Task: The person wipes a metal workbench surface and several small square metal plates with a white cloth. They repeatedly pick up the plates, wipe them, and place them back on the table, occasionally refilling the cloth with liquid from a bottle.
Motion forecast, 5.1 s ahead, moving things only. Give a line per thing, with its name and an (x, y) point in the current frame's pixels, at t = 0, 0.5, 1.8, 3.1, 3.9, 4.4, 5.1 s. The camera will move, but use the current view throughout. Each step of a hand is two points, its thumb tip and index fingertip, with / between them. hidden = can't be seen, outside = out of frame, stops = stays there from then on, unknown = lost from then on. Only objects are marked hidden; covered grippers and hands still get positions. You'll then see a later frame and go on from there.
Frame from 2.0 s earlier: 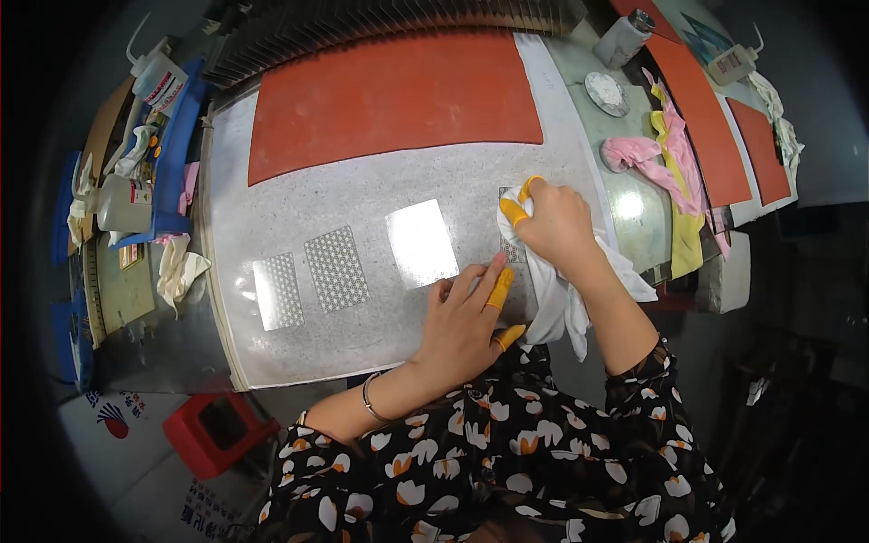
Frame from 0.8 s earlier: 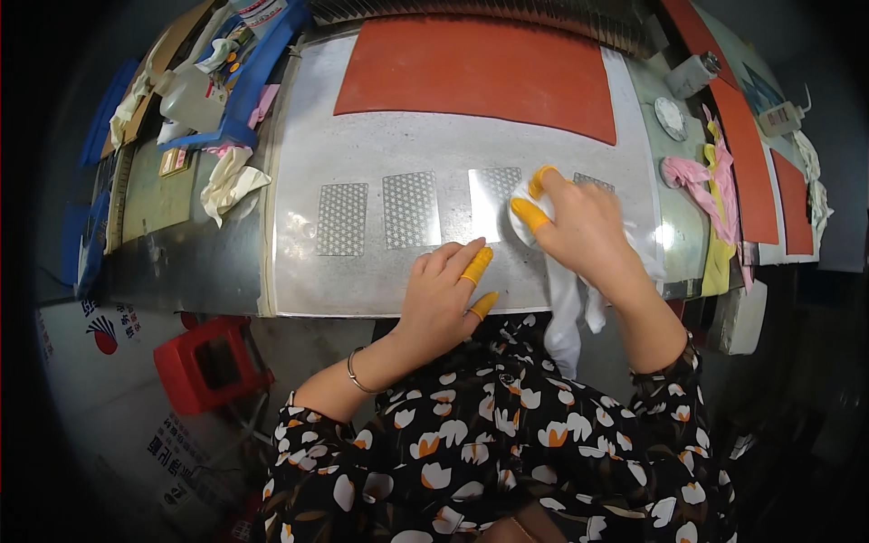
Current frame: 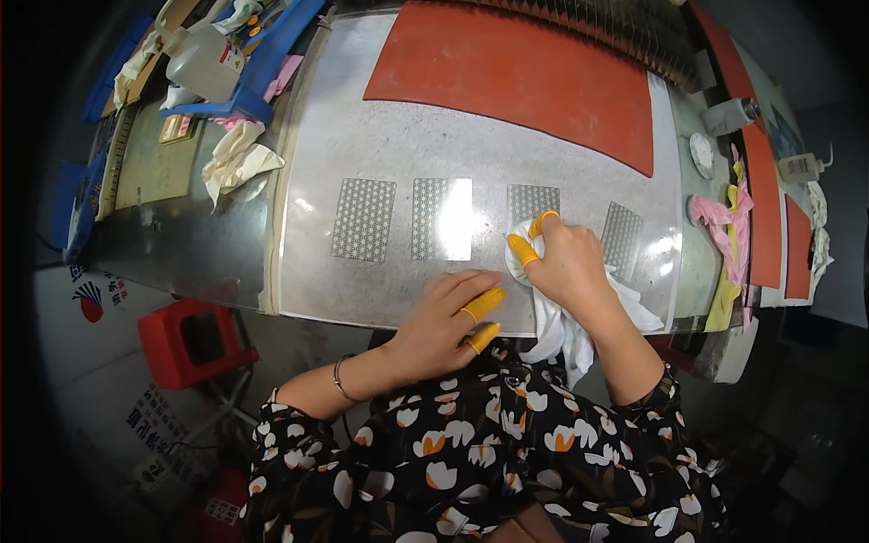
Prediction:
white cloth wiping pad: (551, 315) (543, 348) (465, 342) (454, 356) (669, 345) stops
small metal plate: (532, 206) (532, 206) (532, 206) (532, 206) (532, 206) (532, 206) (547, 230)
small metal plate: (622, 239) (622, 239) (622, 239) (622, 239) (620, 267) (605, 238) (605, 238)
left hand: (484, 326)/(498, 293) (415, 303)/(415, 268) (363, 253)/(361, 184) (310, 253)/(291, 215) (605, 288)/(642, 238) (541, 271)/(565, 179) (533, 277)/(560, 190)
right hand: (519, 245)/(540, 238) (509, 285)/(527, 267) (434, 286)/(457, 273) (387, 335)/(392, 311) (694, 303)/(681, 298) stops

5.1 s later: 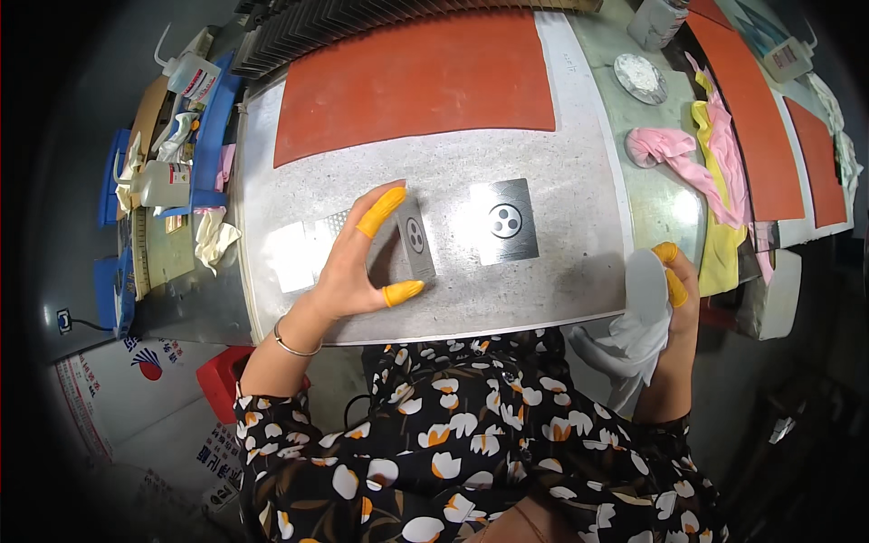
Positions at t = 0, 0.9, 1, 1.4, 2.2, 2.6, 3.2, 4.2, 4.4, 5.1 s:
white cloth wiping pad: (638, 326) (640, 322) (640, 323) (644, 326) (656, 318) hidden hidden (280, 356) (237, 318) (226, 289)
pink cloth wiping pad: (667, 149) (667, 149) (667, 149) (667, 149) (667, 149) (667, 149) (667, 149) (667, 149) (654, 145) (526, 306)
small metal plate: (330, 228) (350, 267) (349, 269) (354, 244) stops
left hand: (420, 284)/(407, 195) (358, 292)/(353, 224) (358, 292)/(350, 223) (339, 289)/(322, 207) (290, 300)/(271, 234) (291, 292)/(274, 228) (272, 260)/(260, 227) (228, 336)/(244, 300) (228, 310)/(228, 294) (429, 341)/(413, 274)
right hand: (657, 268)/(648, 266) (670, 257)/(657, 257) (671, 256)/(658, 255) (679, 250)/(666, 244) (697, 245)/(683, 230) unknown

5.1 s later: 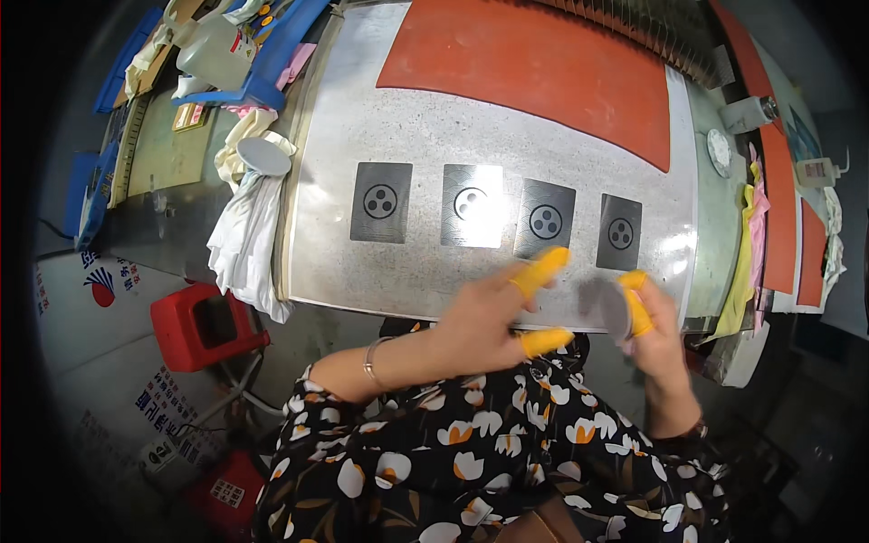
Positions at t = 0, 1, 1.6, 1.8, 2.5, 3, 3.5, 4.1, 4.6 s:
pink cloth wiping pad: (622, 312) (759, 314) (779, 119) (774, 113) (756, 205) (684, 210) (522, 228) (512, 203) (507, 200)
left hand: (551, 329)/(553, 259) (464, 248)/(455, 170) (448, 252)/(444, 177) (444, 254)/(440, 181) (452, 251)/(443, 180) (458, 248)/(456, 173) (448, 248)/(446, 179) (452, 247)/(448, 180) (453, 247)/(443, 191)
right hand: (622, 297)/(610, 291) (796, 275)/(785, 261) (779, 116)/(782, 113) (772, 113)/(775, 107) (737, 175)/(736, 168) (704, 209)/(703, 198) (505, 218)/(507, 211) (503, 197)/(502, 192) (500, 202)/(502, 195)

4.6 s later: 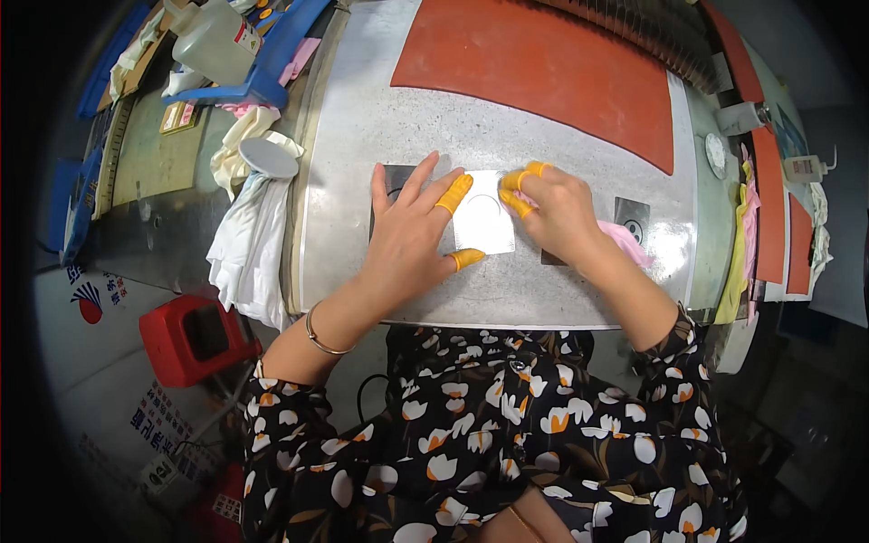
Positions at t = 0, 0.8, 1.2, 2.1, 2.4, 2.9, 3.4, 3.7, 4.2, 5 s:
pink cloth wiping pad: (523, 202) (523, 203) (529, 186) (541, 196) (524, 202) (522, 202) (521, 191) (526, 210) (595, 220) (603, 318)
left hand: (471, 252)/(461, 195) (470, 255)/(466, 186) (471, 254)/(468, 187) (473, 253)/(465, 187) (470, 253)/(465, 185) (471, 253)/(466, 185) (472, 252)/(465, 186) (473, 253)/(465, 187) (469, 256)/(466, 180) (354, 252)/(347, 229)
right hand: (515, 205)/(517, 197) (512, 203)/(513, 193) (513, 194)/(519, 191) (530, 189)/(531, 180) (513, 202)/(512, 194) (511, 202)/(511, 196) (513, 193)/(514, 185) (519, 209)/(517, 202) (496, 244)/(501, 233) (571, 312)/(579, 306)

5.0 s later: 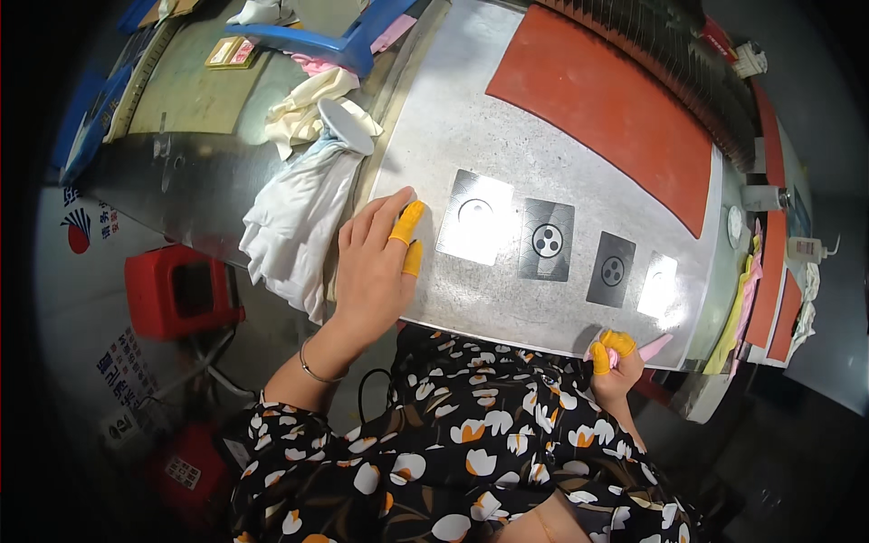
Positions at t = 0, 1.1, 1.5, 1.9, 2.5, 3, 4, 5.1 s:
pink cloth wiping pad: (619, 354) (616, 352) (619, 353) (616, 359) (605, 357) (607, 356) (677, 354) (676, 348)
left hand: (409, 250)/(408, 225) (403, 252)/(408, 228) (394, 268)/(409, 228) (387, 272)/(410, 222) (386, 254)/(408, 211) (382, 253)/(405, 211) (381, 237)/(402, 206) (375, 239)/(400, 203)
right hand: (591, 345)/(600, 341) (596, 337)/(603, 337) (600, 340)/(606, 340) (596, 347)/(604, 343) (584, 344)/(598, 338) (583, 344)/(597, 339) (675, 339)/(677, 334) (669, 335)/(671, 330)

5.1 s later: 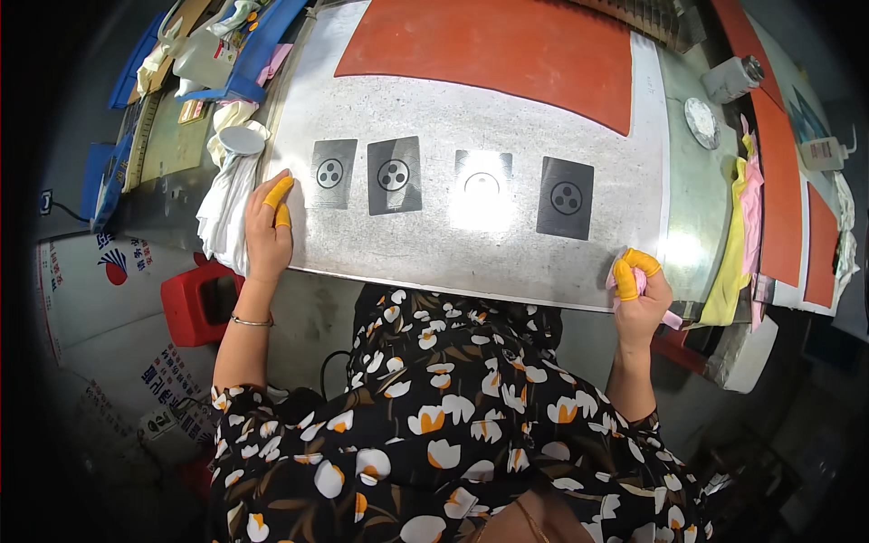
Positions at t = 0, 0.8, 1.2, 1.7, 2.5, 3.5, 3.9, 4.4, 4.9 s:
white cloth wiping pad: (231, 193) (231, 193) (231, 193) (231, 193) (233, 152) (422, 262) (493, 346) (442, 289) (395, 349)
pink cloth wiping pad: (635, 282) (621, 290) (673, 267) (738, 211) stops
left hand: (280, 212)/(289, 181) (277, 211)/(287, 181) (275, 212)/(284, 183) (261, 196)/(238, 170) (245, 159)/(221, 146) (418, 308)/(402, 286) (482, 361)/(515, 296) (439, 297)/(444, 222) (424, 293)/(418, 196)
right hand: (618, 265)/(621, 259) (600, 275)/(606, 267) (656, 253)/(662, 245) (731, 199)/(739, 198) (488, 291)/(490, 272) (421, 300)/(400, 241) (467, 321)/(450, 306) (439, 289)/(443, 253) (399, 280)/(398, 249)

